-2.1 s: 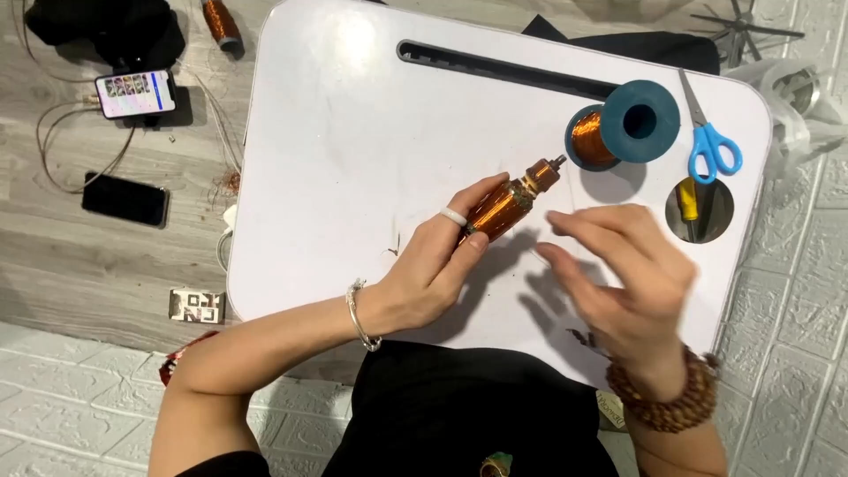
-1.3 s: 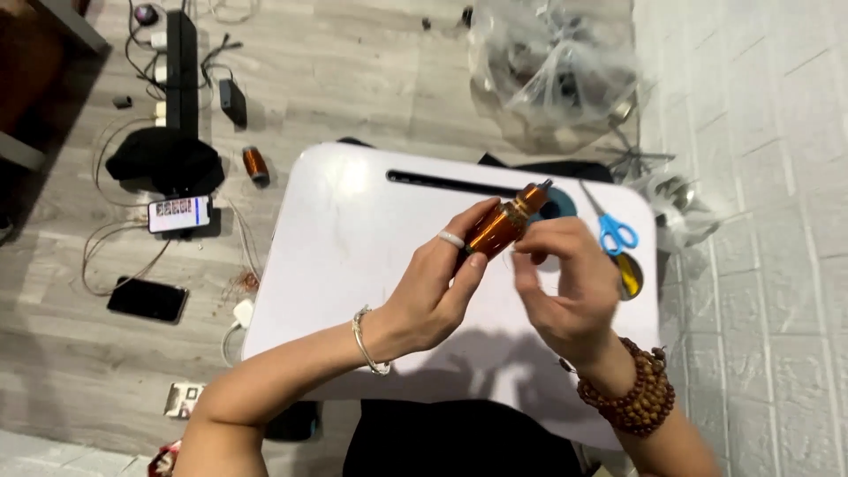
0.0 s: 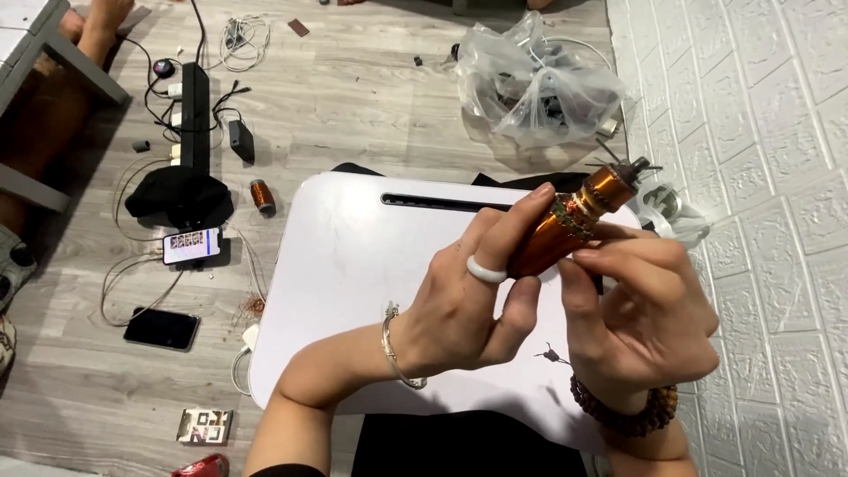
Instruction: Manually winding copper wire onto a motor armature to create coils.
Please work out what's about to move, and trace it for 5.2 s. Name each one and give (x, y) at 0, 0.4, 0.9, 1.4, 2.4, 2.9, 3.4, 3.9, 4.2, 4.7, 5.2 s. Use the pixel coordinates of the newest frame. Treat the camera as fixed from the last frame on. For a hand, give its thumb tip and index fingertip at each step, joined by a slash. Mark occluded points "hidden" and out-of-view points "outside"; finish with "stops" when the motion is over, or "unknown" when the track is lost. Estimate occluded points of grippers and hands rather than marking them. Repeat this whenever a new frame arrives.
copper-wound motor armature: (556, 232) (547, 221) (552, 224) (549, 225) (551, 229) (554, 232) (553, 231) (554, 235) (554, 233) (567, 250) (562, 262)
left hand: (526, 281)/(538, 192) (520, 262)/(538, 180) (522, 264)/(545, 184) (522, 267)/(538, 182) (532, 280)/(528, 189) (531, 286)/(528, 198) (526, 285)/(530, 195) (528, 288)/(532, 195) (530, 285)/(535, 197) (540, 292)/(558, 207) (563, 306)/(566, 230)
right hand: (564, 262)/(593, 255) (595, 289)/(625, 275) (565, 264)/(577, 250) (575, 257)/(584, 262) (570, 270)/(573, 259) (571, 264)/(581, 271) (559, 270)/(580, 268) (568, 267)/(587, 265) (565, 266)/(577, 264) (562, 273)/(578, 265) (569, 273)/(590, 271)

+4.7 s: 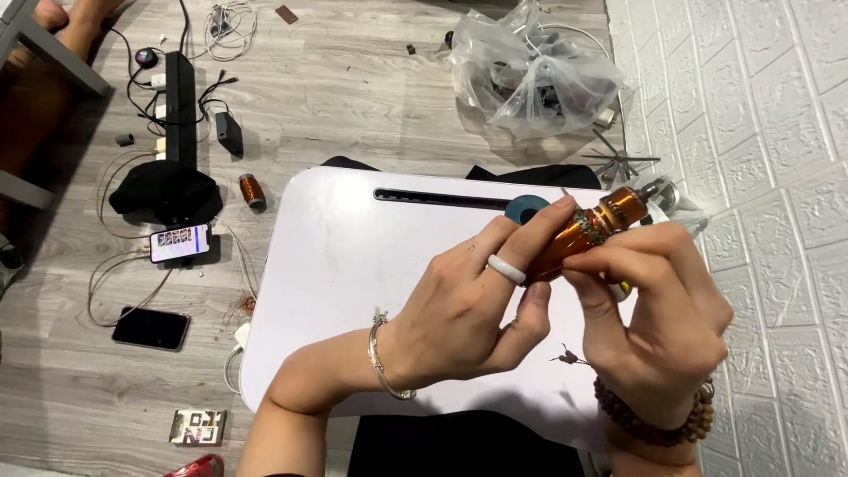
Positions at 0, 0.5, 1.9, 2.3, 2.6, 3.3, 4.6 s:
copper-wound motor armature: (567, 244) (562, 256) (560, 268) (554, 248) (556, 246) (552, 233) (555, 232)
left hand: (539, 287)/(558, 198) (563, 301)/(566, 222) (555, 298)/(569, 232) (557, 283)/(558, 210) (552, 281)/(560, 203) (551, 272)/(555, 188) (543, 273)/(557, 195)
right hand: (562, 267)/(578, 259) (569, 267)/(591, 265) (634, 287)/(653, 275) (568, 272)/(595, 256) (561, 283)/(584, 265) (575, 254)/(577, 255) (553, 267)/(563, 256)

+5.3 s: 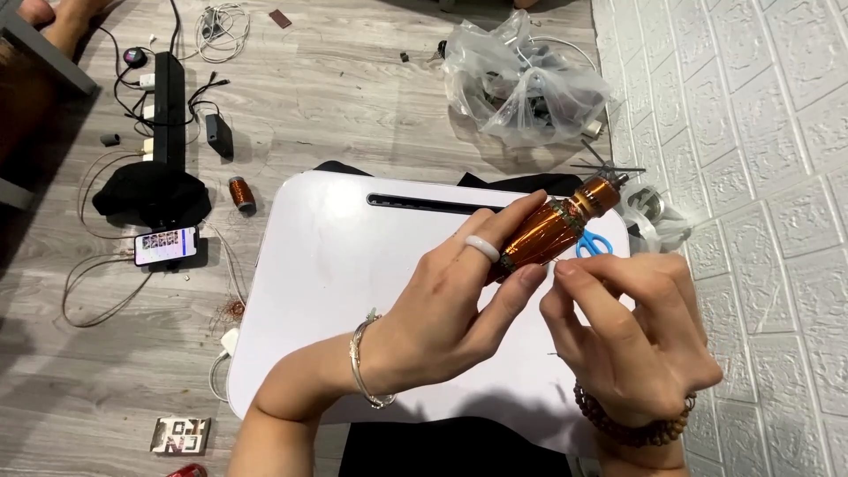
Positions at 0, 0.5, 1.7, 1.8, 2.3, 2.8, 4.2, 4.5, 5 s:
copper-wound motor armature: (545, 235) (546, 238) (551, 243) (552, 244) (550, 243) (545, 246) (549, 257) stops
left hand: (530, 277)/(538, 193) (536, 281)/(537, 192) (529, 286)/(541, 198) (529, 287)/(540, 198) (531, 287)/(539, 198) (529, 289)/(538, 198) (528, 303)/(533, 207) stops
right hand: (557, 268)/(556, 269) (554, 274)/(563, 272) (546, 279)/(567, 279) (541, 280)/(564, 280) (543, 281)/(562, 283) (540, 282)/(558, 279) (553, 290)/(567, 288) (555, 291)/(566, 291) (557, 294)/(586, 299)

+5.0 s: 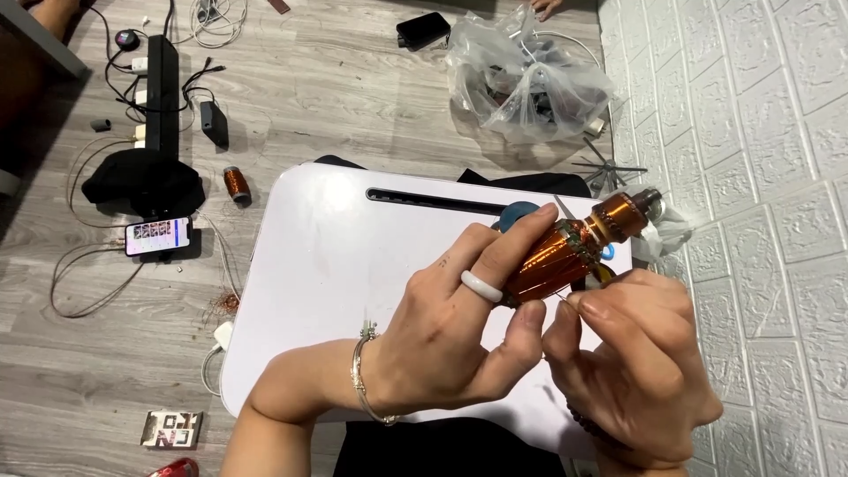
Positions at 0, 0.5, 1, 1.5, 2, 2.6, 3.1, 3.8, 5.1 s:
copper-wound motor armature: (555, 262) (557, 265) (557, 267) (559, 272) (554, 268) (555, 265) (558, 265) (541, 267) (530, 290)
left hand: (532, 308)/(541, 207) (533, 311)/(545, 211) (531, 311)/(549, 213) (534, 318)/(550, 222) (534, 313)/(547, 217) (534, 310)/(548, 214) (544, 302)/(548, 210) (531, 307)/(536, 225) (524, 317)/(509, 273)
right hand: (563, 299)/(595, 306) (566, 299)/(599, 307) (562, 300)/(594, 307) (574, 303)/(619, 308) (572, 304)/(613, 310) (566, 305)/(595, 321) (574, 304)/(593, 317) (611, 307)/(664, 239) (540, 336)/(579, 294)

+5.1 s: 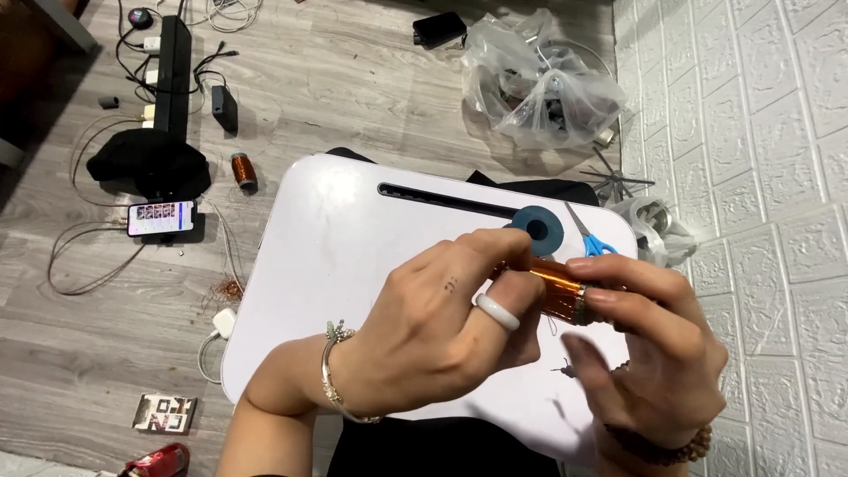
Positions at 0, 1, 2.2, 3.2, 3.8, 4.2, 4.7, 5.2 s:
copper-wound motor armature: (553, 290) (561, 301) (555, 319) (559, 305) (561, 312) (559, 314) (565, 292) (556, 246)
left hand: (546, 316)/(536, 271) (517, 308)/(540, 280) (514, 352)/(536, 322) (536, 325)/(538, 295) (507, 332)/(542, 299) (511, 344)/(532, 310) (541, 311)/(543, 273) (535, 229)/(535, 207)
right hand: (557, 337)/(601, 297) (555, 337)/(612, 288) (567, 353)/(600, 287) (568, 339)/(594, 273) (561, 342)/(606, 281) (563, 345)/(606, 278) (575, 314)/(609, 256) (571, 276)/(656, 173)

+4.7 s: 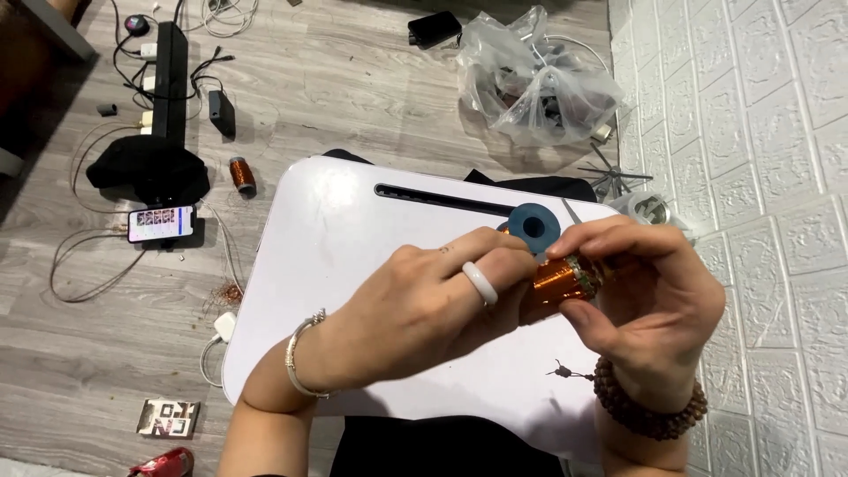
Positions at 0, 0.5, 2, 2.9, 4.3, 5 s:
copper-wound motor armature: (553, 286) (543, 240) (529, 252) (535, 240) (564, 269) (576, 253)
left hand: (529, 305)/(528, 268) (521, 224)/(520, 202) (502, 258)/(500, 205) (551, 273)/(539, 228) (538, 261)/(539, 257) (565, 295)/(590, 206)
right hand: (564, 308)/(596, 249) (558, 270)/(640, 164) (542, 282)/(545, 279) (539, 281)/(534, 244) (576, 308)/(556, 260) (580, 296)/(570, 262)

